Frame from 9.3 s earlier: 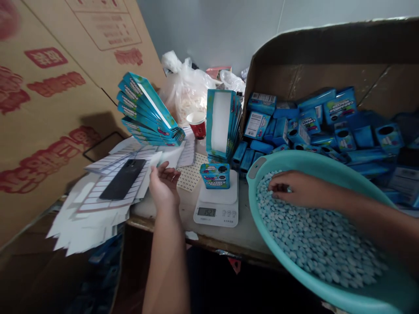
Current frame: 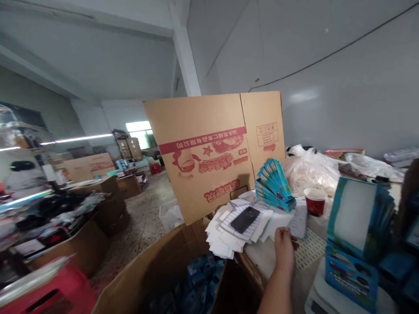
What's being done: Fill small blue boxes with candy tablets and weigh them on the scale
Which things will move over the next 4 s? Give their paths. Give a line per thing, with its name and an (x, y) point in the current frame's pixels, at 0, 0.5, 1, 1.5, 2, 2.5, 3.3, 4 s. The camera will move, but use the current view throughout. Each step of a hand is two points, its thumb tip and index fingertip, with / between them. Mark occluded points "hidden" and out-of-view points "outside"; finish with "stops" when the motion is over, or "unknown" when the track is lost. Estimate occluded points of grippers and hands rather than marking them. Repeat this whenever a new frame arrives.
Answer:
left hand: (293, 220)/(295, 222) (293, 219)/(288, 220) (288, 222)/(282, 216) (291, 220)/(285, 217) (293, 220)/(287, 218) (294, 222)/(289, 218) (295, 223)/(289, 219) (297, 224)/(292, 220)

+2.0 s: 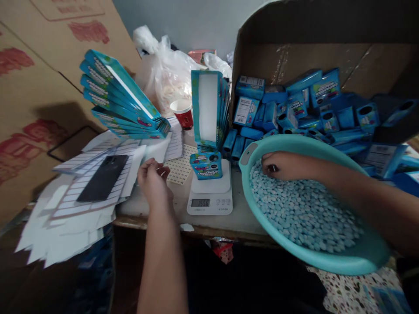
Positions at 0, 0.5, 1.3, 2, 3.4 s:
right hand: (270, 173)/(265, 178) (268, 178)/(264, 178) (264, 176)/(260, 179) (265, 185)/(262, 181) unknown

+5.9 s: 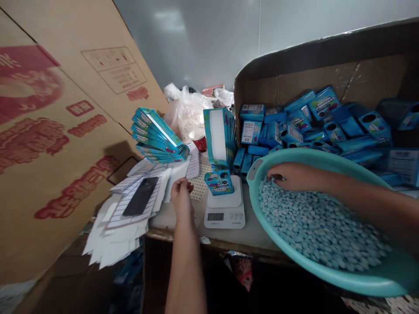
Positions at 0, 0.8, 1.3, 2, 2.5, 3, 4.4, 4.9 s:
teal cardboard display tray: (217, 136) (216, 135) (215, 136) (214, 139) (210, 139) (205, 141) (130, 135) (42, 168)
bunch of nested teal display trays: hidden hidden hidden (223, 143) (219, 142) (216, 143) (144, 136) (141, 167)
left hand: (187, 180)/(185, 181) (211, 157)/(209, 161) (211, 158)/(208, 156) (208, 159)/(207, 162) (206, 159)/(205, 158) (205, 161)/(202, 156) (129, 149)/(126, 145) (78, 178)/(84, 176)
right hand: (276, 180)/(268, 184) (271, 191)/(266, 187) stops

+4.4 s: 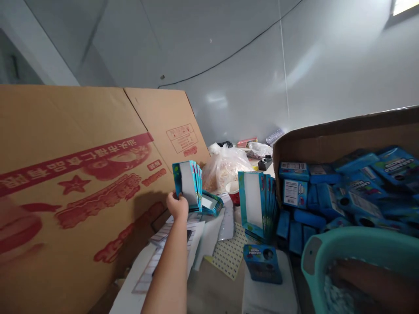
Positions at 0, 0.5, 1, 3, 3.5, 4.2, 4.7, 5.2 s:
small blue candy box: (263, 263) (263, 263) (263, 263) hidden (237, 232) (238, 226) stops
teal cardboard display tray: (187, 185) (132, 212) (221, 301) (226, 269) stops
bunch of nested teal display trays: (195, 186) (186, 214) stops
left hand: (182, 195)/(180, 191) (144, 221)/(147, 218) (201, 294)/(206, 293) unknown

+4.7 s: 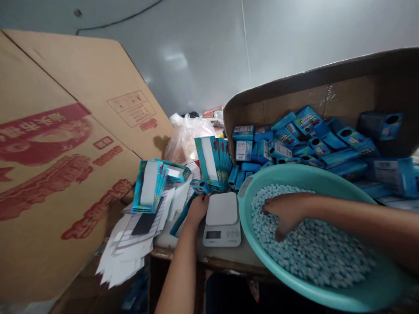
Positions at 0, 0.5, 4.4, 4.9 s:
small blue candy box: hidden hidden (267, 190) (263, 179)
left hand: (209, 194)/(207, 203) (241, 189)/(244, 178) (279, 201)/(272, 183) (272, 186)/(268, 174)
right hand: (281, 245)/(265, 217) (296, 278)/(266, 227) (276, 241)/(257, 227) (280, 210)/(276, 197)

